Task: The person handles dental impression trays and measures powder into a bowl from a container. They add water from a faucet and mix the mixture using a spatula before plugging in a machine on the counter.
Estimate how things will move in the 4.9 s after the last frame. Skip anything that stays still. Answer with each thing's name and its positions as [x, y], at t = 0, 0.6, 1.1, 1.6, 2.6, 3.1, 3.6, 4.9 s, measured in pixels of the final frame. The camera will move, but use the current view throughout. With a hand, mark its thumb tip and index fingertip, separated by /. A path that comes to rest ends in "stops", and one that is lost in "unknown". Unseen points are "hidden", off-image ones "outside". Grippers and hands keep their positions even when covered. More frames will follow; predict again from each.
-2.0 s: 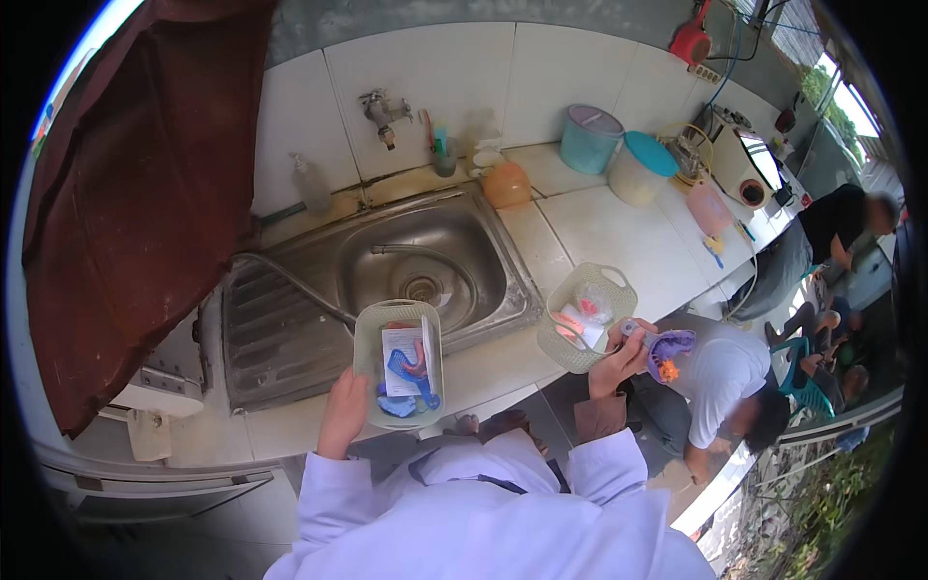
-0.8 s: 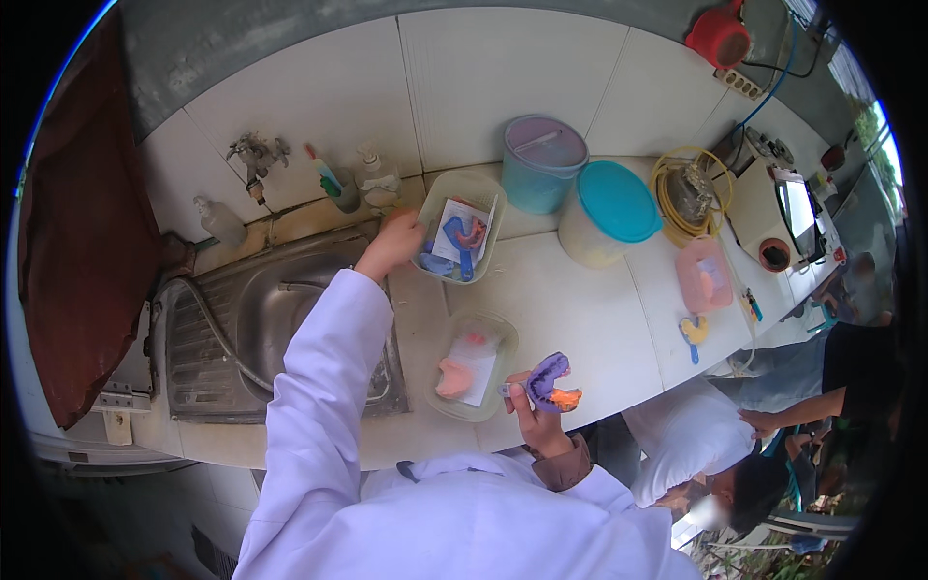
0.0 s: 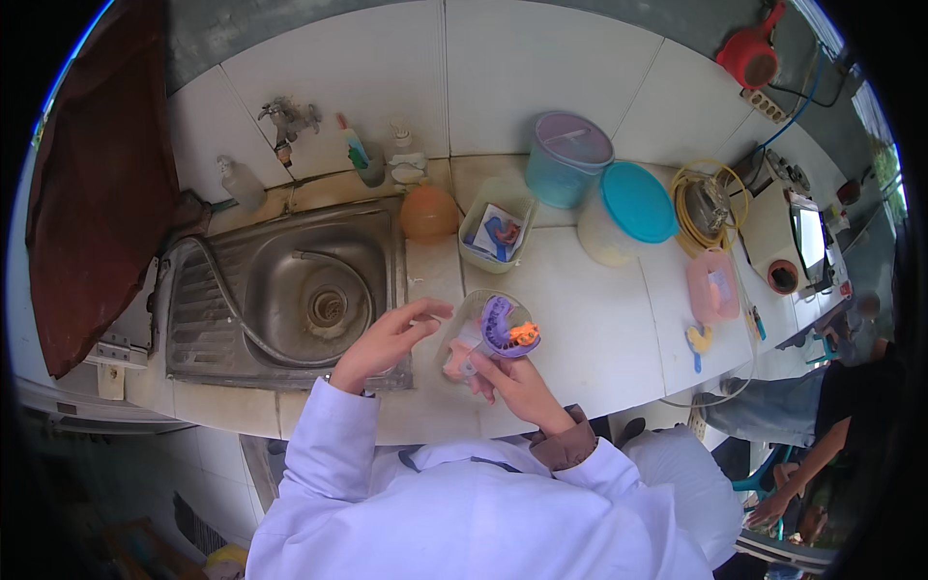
purple dental impression tray: [506, 328] [361, 377] [301, 353] [328, 331] [375, 308] [411, 290] [423, 293] [422, 289]
blue impression tray with pink mold: [502, 233] [502, 233] [502, 233] [499, 212] [495, 235] [517, 303] [503, 324] [440, 346]
left hand: [436, 324]/[450, 304] [380, 417]/[385, 408] [316, 393]/[320, 384] [343, 372]/[348, 363] [383, 347]/[389, 340] [411, 324]/[411, 317] [423, 326]/[416, 326] [424, 342]/[442, 339]
right hand: [475, 357]/[466, 373] [380, 417]/[402, 422] [512, 232]/[513, 211] [505, 224]/[506, 196] [484, 266]/[513, 189] [502, 317]/[531, 280] [486, 336]/[519, 309] [521, 240]/[548, 212]

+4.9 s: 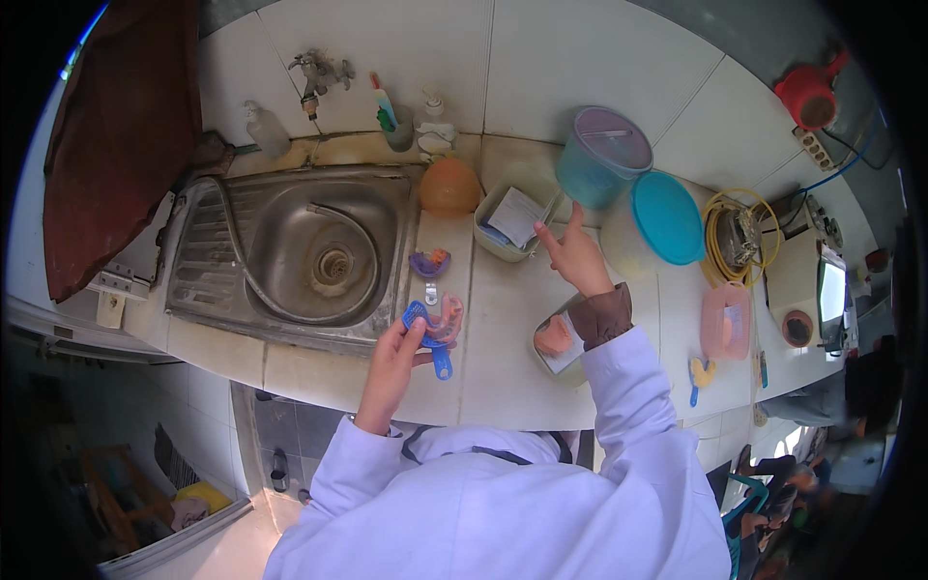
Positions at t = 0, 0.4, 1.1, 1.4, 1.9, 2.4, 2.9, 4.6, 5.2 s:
pale green plastic basket: [516, 215] [528, 213] [581, 265] stops
pale green plastic basket: [566, 342] [566, 342] [566, 342] [582, 354] [638, 347] stops
blue impression tray with pink mold: [434, 326] [418, 325] [437, 309] [457, 312] [479, 314] [495, 337] [490, 324] [503, 321] [493, 318]
pink dental cast: [552, 338] [552, 338] [552, 338] [554, 344] [615, 350] [610, 351] [651, 331] [651, 305] [620, 357]
white paper slip: [516, 216] [530, 215] [585, 265] stops
light blue dental cast: [496, 235] [515, 249] [568, 301] stops
left hand: [418, 319]/[438, 319] [400, 316]/[420, 318] [432, 311]/[438, 300] [454, 318]/[460, 306] [478, 320]/[485, 312] [493, 336]/[496, 325] [493, 342]/[493, 313] [509, 344]/[505, 311] [499, 335]/[493, 307]
right hand: [540, 232]/[573, 208] [564, 244]/[567, 224] [623, 304]/[634, 285] [620, 364]/[627, 357] [678, 336]/[679, 328] [609, 353]/[621, 345] [652, 332]/[650, 321] [657, 315]/[651, 284] [630, 349]/[631, 338]

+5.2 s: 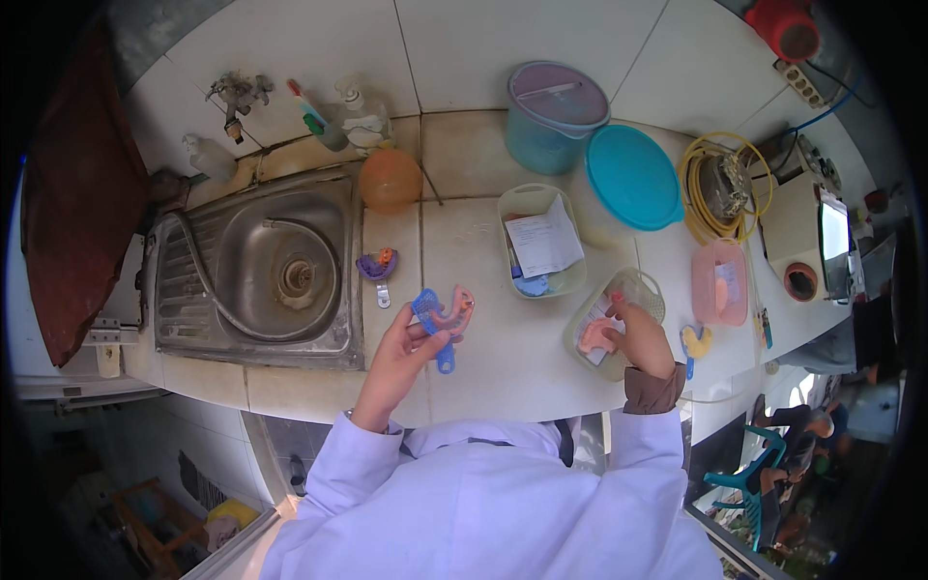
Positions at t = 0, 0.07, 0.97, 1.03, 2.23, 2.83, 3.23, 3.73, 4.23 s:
blue impression tray with pink mold: [442, 316] [447, 316] [444, 304] [444, 304] [433, 304] [423, 322] [379, 337] [338, 334] [340, 326]
white paper slip: [544, 241] [544, 241] [550, 212] [548, 215] [563, 231] stops
light blue dental cast: [532, 284] [532, 284] [532, 284] [532, 284] [532, 284] [545, 275] [484, 213] [386, 260] [405, 232]
left hand: [446, 336]/[441, 305] [451, 334]/[444, 304] [445, 326]/[440, 298] [445, 325]/[441, 297] [435, 325]/[431, 301] [423, 339]/[419, 316] [379, 354]/[376, 330] [338, 350]/[335, 323] [338, 342]/[336, 318]
right hand: [608, 325]/[608, 313] [613, 317]/[617, 305] [571, 226]/[562, 204] [571, 228]/[563, 206] [560, 274]/[554, 264] [552, 280]/[547, 262] [499, 217]/[506, 213] [401, 265]/[400, 261] [426, 233]/[421, 231]

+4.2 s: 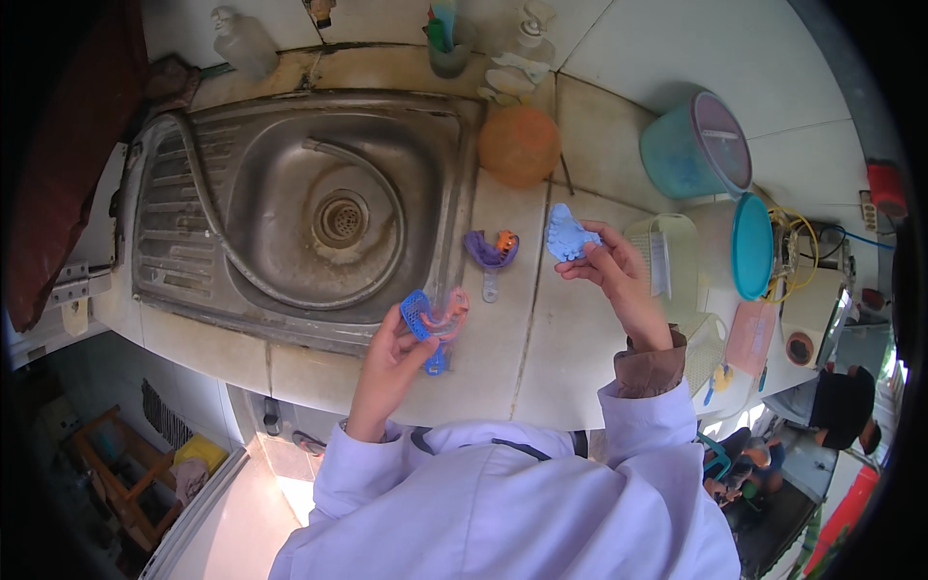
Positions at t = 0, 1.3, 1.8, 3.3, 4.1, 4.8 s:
purple dental impression tray: [492, 249] [492, 249] [492, 249] [689, 274] [645, 239] [657, 247]
blue impression tray with pink mold: [434, 318] [422, 301] [421, 319] [482, 335] stops
light blue dental cast: [568, 235] [658, 238] hidden [660, 286] stops
left hand: [433, 340]/[424, 303] [419, 317]/[415, 281] [422, 343]/[411, 299] [478, 356]/[475, 321] [489, 327]/[493, 302] [475, 330]/[475, 314]
right hand: [590, 244]/[571, 230] [670, 254]/[667, 239] [632, 270]/[638, 256] [672, 290]/[678, 279] [651, 248]/[648, 247] [732, 295]/[751, 278]

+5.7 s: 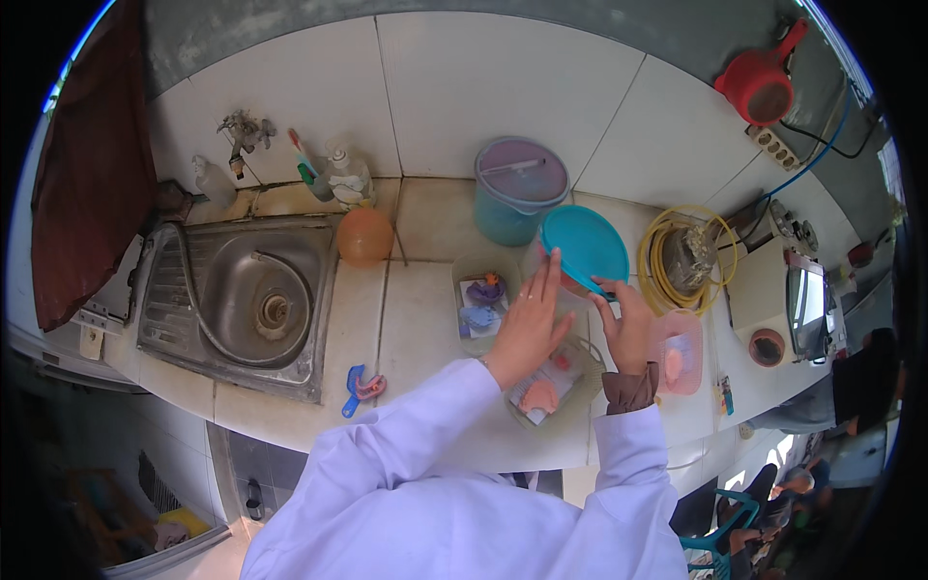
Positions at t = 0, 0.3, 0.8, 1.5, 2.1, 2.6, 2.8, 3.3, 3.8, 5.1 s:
round teal lid: [586, 249] [647, 229] [617, 234] hidden hidden [610, 240] stops
translucent powder container: [574, 267] [568, 262] [572, 264] [572, 264] [572, 264] [572, 264] [575, 261] [508, 306] [393, 331] [422, 328]
light blue mixing spatula: [304, 165] [304, 165] [304, 165] [306, 157] [213, 213] [330, 324] [322, 325] [291, 288] [265, 237] [234, 291]
orange mixing bowl: [364, 236] [364, 236] [364, 236] [364, 236] [364, 236] [364, 236] [364, 236] [364, 236] [364, 236] [260, 333]
pink measuring scoop: hidden [561, 267] [561, 267] [561, 267] [561, 267] [561, 267] [565, 262] [489, 268] [382, 321] [375, 324]
left hand: [569, 317]/[554, 253] [553, 317]/[557, 264] [474, 360]/[479, 318] [230, 398]/[229, 384] [213, 333]/[207, 311] [345, 356]/[344, 375] [347, 360]/[343, 377] [330, 345]/[322, 348] [306, 279]/[291, 272] [225, 335]/[261, 310]
right hand: [594, 296]/[603, 287] [668, 263]/[668, 269] [641, 278]/[642, 278] [309, 180]/[307, 168] [226, 218]/[218, 201] [617, 289]/[633, 288] [613, 283]/[618, 278] [596, 307]/[596, 270] [449, 337]/[448, 321] [267, 379]/[253, 369]

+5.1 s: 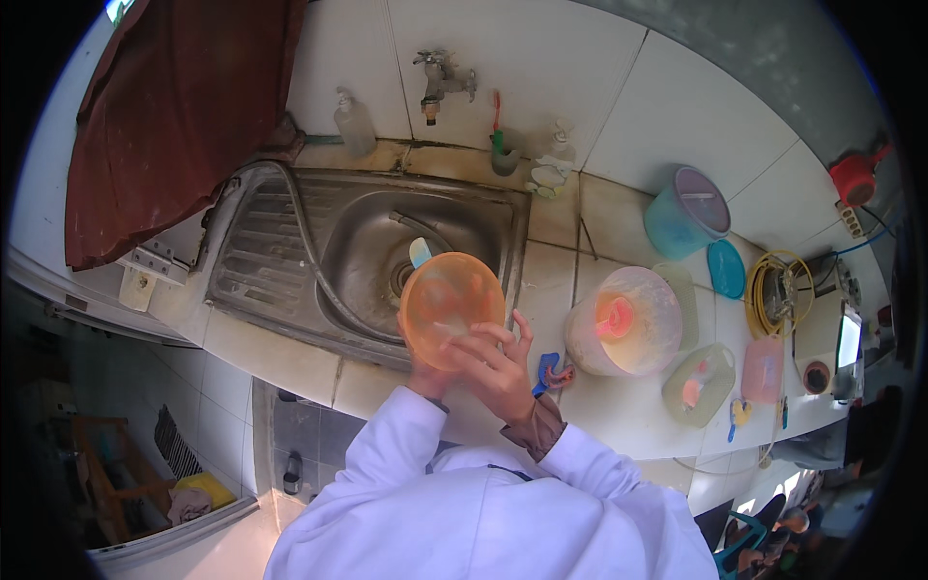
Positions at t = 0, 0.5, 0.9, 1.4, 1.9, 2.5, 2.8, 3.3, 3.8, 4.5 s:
translucent powder container: [625, 323] [625, 323] [625, 323] [627, 324] [683, 313] [685, 306] [683, 306] [673, 320] [628, 323] [631, 322]
light blue mixing spatula: [420, 254] [387, 267] [572, 244] [595, 250] [604, 268] [591, 266] [590, 268] [582, 283] [560, 292] [571, 282]
orange mixing bowl: [451, 309] [547, 258] [551, 266] stops
pink measuring scoop: [615, 316] [615, 316] [618, 318] [651, 307] [651, 303] [657, 288] [675, 283] [685, 319] [658, 323] [658, 318]
left hand: [404, 306]/[454, 281] [416, 291]/[412, 299] [575, 293]/[551, 295] [584, 298]/[574, 286] [620, 326]/[603, 300] [618, 327]/[601, 302] [613, 328]/[594, 300] [612, 332]/[591, 313] [577, 339]/[564, 318] [580, 334]/[567, 325]
right hand: [463, 364]/[455, 352] [529, 290]/[531, 276] [610, 337]/[609, 327] [647, 321]/[652, 313] [647, 340]/[646, 304] [653, 341]/[651, 308] [665, 322]/[665, 290] [691, 351]/[698, 336] [661, 346]/[662, 335] [664, 343]/[665, 331]

